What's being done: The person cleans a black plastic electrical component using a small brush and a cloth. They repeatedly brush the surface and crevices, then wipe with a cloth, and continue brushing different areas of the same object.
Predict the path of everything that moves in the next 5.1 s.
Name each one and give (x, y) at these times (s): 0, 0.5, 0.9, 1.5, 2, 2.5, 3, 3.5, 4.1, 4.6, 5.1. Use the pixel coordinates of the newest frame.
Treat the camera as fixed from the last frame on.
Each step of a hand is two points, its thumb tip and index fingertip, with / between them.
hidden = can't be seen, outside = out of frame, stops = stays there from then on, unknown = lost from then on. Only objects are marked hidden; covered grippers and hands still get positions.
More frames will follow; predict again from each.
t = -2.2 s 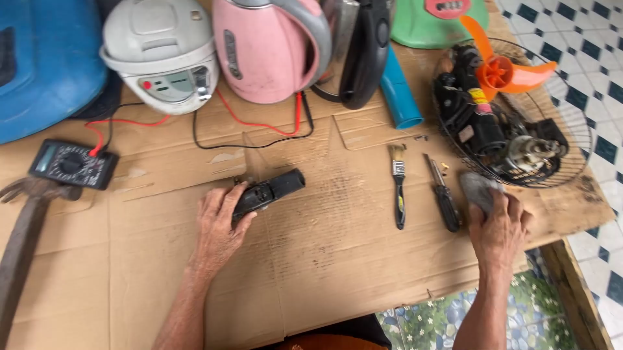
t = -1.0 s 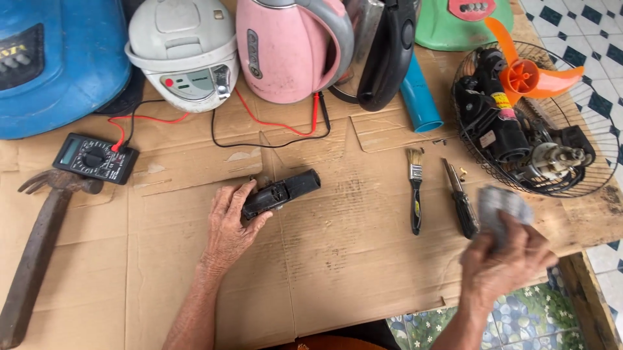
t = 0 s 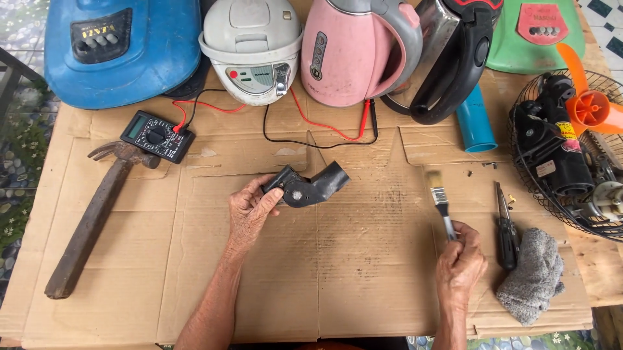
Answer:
black plastic hinged joint: (306, 191) (315, 200) (304, 187) (303, 185) (305, 184) (304, 183) (305, 183) (305, 183) (301, 184) stops
small paintbrush with grey and black handle: (444, 214) (343, 214) (372, 213) (356, 187) (337, 195) (343, 205) (347, 191) (358, 179) (358, 180) (383, 190) (383, 194)
left hand: (278, 191)/(278, 178) (290, 197)/(288, 184) (286, 191)/(273, 175) (289, 190)/(272, 170) (288, 189)/(271, 168) (282, 185)/(275, 170) (290, 187)/(274, 167) (288, 184)/(271, 164) (288, 182)/(272, 164) (285, 184)/(270, 165) (283, 186)/(268, 165)
right hand: (465, 246)/(458, 229) (354, 235)/(348, 228) (386, 220)/(386, 217) (366, 187)/(360, 185) (345, 196)/(340, 198) (351, 203)/(344, 206) (353, 189)/(348, 190) (373, 178)/(368, 179) (363, 180)/(359, 180) (389, 195)/(385, 195) (387, 197)/(382, 202)

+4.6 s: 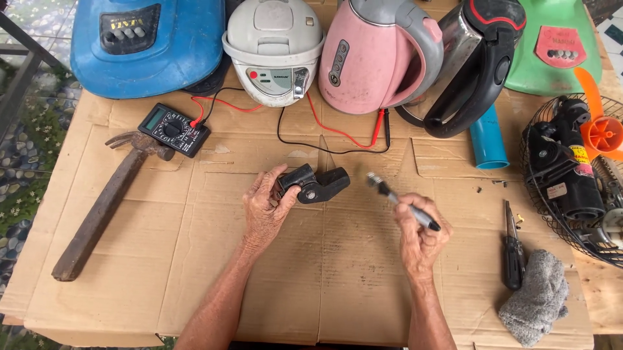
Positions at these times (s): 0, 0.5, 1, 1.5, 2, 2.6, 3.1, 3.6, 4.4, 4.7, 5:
small paintbrush with grey and black handle: (395, 199) (394, 204) (358, 220) (392, 208) (379, 208) (395, 198) (350, 209) (382, 178) (345, 195) (346, 195) (350, 194)
left hand: (299, 186)/(285, 166) (296, 188)/(284, 165) (297, 189)/(286, 165) (297, 189)/(290, 167) (298, 192)/(290, 170) (299, 195)/(297, 173) (294, 197)/(295, 174) (289, 196)/(292, 170) (286, 193)/(287, 166) stops
right hand: (401, 205)/(397, 204) (399, 207)/(394, 211) (364, 224)/(361, 224) (397, 207)/(393, 209) (389, 217)/(386, 215) (399, 202)/(394, 202) (353, 212)/(348, 211) (383, 178)/(380, 176) (347, 198)/(343, 197) (346, 198)/(340, 197) (354, 197)/(349, 197)

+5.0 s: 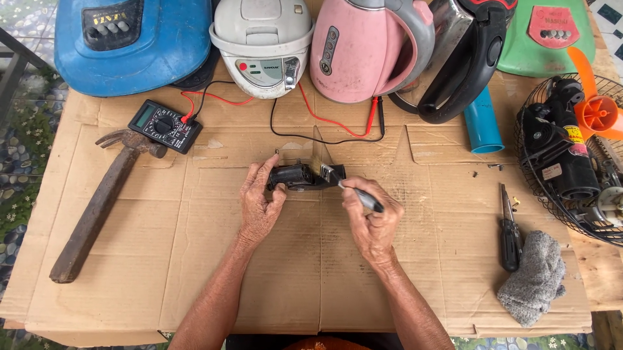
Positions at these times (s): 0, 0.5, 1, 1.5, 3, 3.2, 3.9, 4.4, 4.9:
small paintbrush with grey and black handle: (343, 184) (339, 193) (348, 190) (344, 200) (322, 205) (376, 203) (323, 215) (330, 216) (338, 210)
right hand: (347, 187)/(342, 187) (345, 196)/(341, 194) (355, 189)/(348, 186) (344, 199)/(338, 200) (327, 209)/(324, 208) (383, 202)/(378, 202) (324, 227)/(320, 226) (337, 224)/(334, 223) (342, 216)/(339, 215)

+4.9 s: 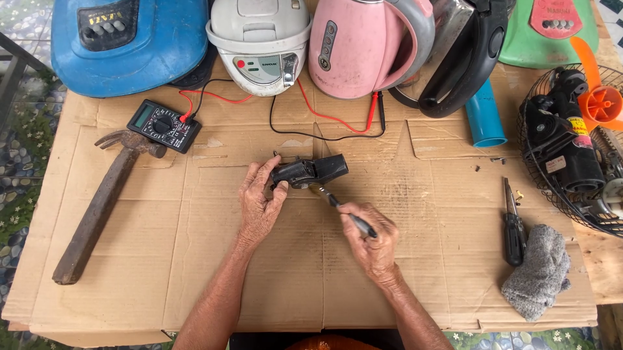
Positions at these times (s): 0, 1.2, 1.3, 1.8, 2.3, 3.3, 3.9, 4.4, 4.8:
small paintbrush with grey and black handle: (340, 206) (374, 199) (363, 211) (380, 203) (351, 208) (393, 192) (392, 202) (371, 208) (374, 202)
left hand: (281, 182)/(279, 159) (282, 182)/(280, 159) (283, 182)/(280, 158) (282, 183)/(281, 158) (290, 187)/(293, 164) (293, 192)/(299, 168) (290, 189)/(294, 166) (283, 187)/(289, 162) (285, 187)/(291, 162)
right hand: (344, 213)/(342, 211) (374, 204)/(369, 202) (368, 220)/(363, 218) (384, 211)/(379, 212) (354, 216)/(354, 212) (399, 193)/(397, 191) (402, 204)/(400, 202) (373, 213)/(372, 210) (379, 209)/(378, 203)

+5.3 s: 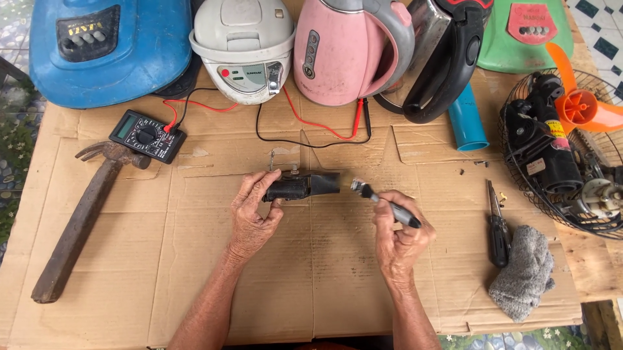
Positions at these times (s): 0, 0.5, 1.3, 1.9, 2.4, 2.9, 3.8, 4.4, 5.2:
black plastic hinged joint: (302, 187) (302, 187) (300, 183) (302, 182) (301, 182) (302, 184) (309, 186) (317, 187) (321, 188)
small paintbrush with grey and black handle: (378, 199) (382, 187) (340, 210) (349, 220) (355, 217) (353, 213) (353, 217) (344, 236) (337, 226)
left hand: (276, 198)/(280, 172) (276, 197)/(279, 171) (268, 188)/(274, 169) (272, 190)/(270, 168) (267, 188)/(272, 171) (269, 191)/(274, 173) (277, 199)/(267, 170) (286, 204)/(279, 177) (290, 207)/(286, 180)
right hand: (382, 199)/(380, 197) (389, 189)/(386, 187) (349, 214)/(345, 210) (362, 232)/(356, 227) (358, 228)/(360, 227) (358, 225)/(359, 221) (361, 228)/(360, 223) (350, 241)/(348, 236) (344, 233)/(343, 226)

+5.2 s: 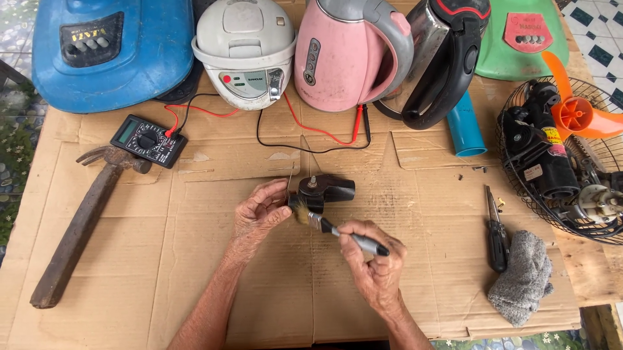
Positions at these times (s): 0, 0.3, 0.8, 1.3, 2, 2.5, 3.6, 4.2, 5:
small paintbrush with grey and black handle: (336, 230) (336, 201) (327, 237) (335, 202) (387, 202) (380, 193) (372, 184) (345, 168) (381, 166)
left hand: (289, 212)/(284, 185) (295, 211)/(286, 182) (288, 210)/(284, 184) (294, 212)/(287, 184) (302, 220)/(294, 187) (298, 219)/(288, 184) (291, 216)/(288, 181) stops
right hand: (343, 237)/(341, 231) (345, 205)/(343, 203) (334, 244)/(333, 237) (342, 195)/(339, 198) (395, 195)/(391, 199) (391, 189)/(388, 191) (379, 176)/(377, 179) (351, 158)/(348, 161) (385, 158)/(382, 162)

